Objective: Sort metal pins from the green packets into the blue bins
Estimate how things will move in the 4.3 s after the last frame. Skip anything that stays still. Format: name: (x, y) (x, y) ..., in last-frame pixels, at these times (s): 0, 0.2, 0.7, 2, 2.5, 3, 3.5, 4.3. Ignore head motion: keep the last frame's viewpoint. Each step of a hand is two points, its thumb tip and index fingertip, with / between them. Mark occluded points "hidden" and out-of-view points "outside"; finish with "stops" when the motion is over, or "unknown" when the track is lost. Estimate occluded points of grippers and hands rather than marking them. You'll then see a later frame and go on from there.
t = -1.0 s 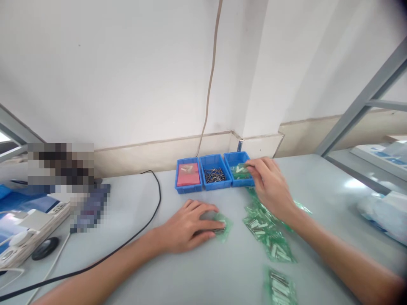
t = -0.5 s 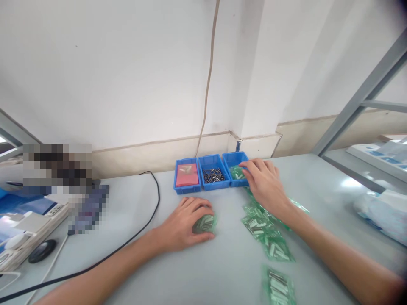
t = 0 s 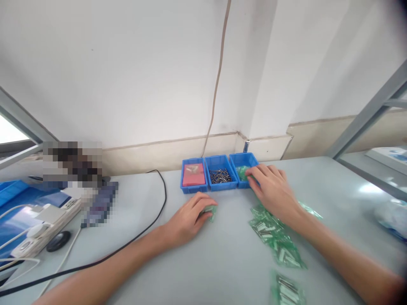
small green packet of metal pins: (210, 211) (209, 210) (204, 209) (202, 206) (212, 206) (216, 207) (221, 198) (220, 202)
left hand: (209, 214)/(217, 206) (208, 212)/(215, 204) (208, 210)/(211, 208) (205, 202)/(204, 202) (213, 208)/(204, 207) (214, 209)/(213, 201) (221, 198)/(219, 203) (220, 203)/(217, 205)
right hand: (251, 177)/(248, 178) (251, 178)/(248, 181) (246, 179)/(248, 181) (243, 185)/(244, 182) (227, 215)/(221, 217) (227, 208)/(224, 207) (230, 202)/(227, 197) (226, 201)/(229, 210)

